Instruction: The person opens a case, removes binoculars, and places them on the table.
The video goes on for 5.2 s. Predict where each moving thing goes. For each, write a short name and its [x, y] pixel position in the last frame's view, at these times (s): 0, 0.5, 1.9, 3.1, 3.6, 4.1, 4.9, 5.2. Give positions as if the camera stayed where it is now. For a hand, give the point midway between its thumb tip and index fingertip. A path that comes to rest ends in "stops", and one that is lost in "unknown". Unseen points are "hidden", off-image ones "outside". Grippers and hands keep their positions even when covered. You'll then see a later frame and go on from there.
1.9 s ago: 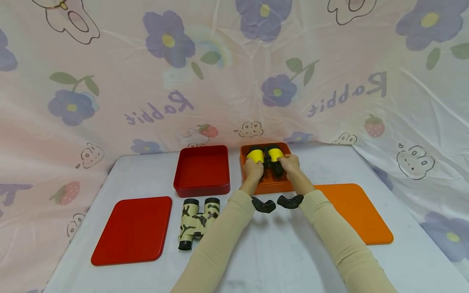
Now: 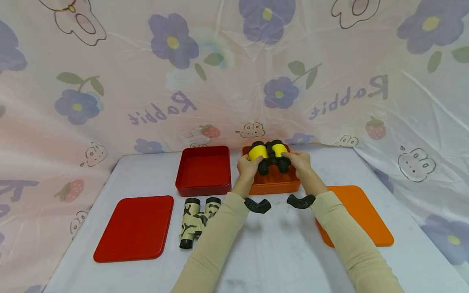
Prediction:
yellow and black binoculars: [270, 155] [269, 156] [273, 161] [276, 168] [277, 170] [278, 176] [280, 184] [281, 189]
left hand: [257, 155] [254, 154] [258, 159] [262, 165] [263, 169] [264, 174] [266, 184] [266, 188]
right hand: [289, 152] [289, 153] [293, 157] [298, 164] [297, 168] [299, 171] [300, 180] [301, 184]

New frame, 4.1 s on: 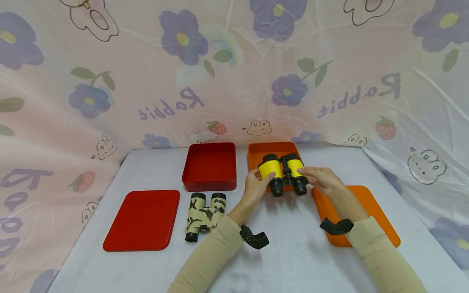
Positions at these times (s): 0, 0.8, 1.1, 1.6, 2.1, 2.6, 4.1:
yellow and black binoculars: [284, 173] [285, 182] [286, 187] [286, 190] [287, 197] [287, 204] [285, 212]
left hand: [269, 171] [272, 181] [272, 185] [272, 189] [273, 197] [274, 203] [272, 211]
right hand: [305, 169] [306, 178] [306, 182] [307, 186] [309, 193] [311, 198] [305, 209]

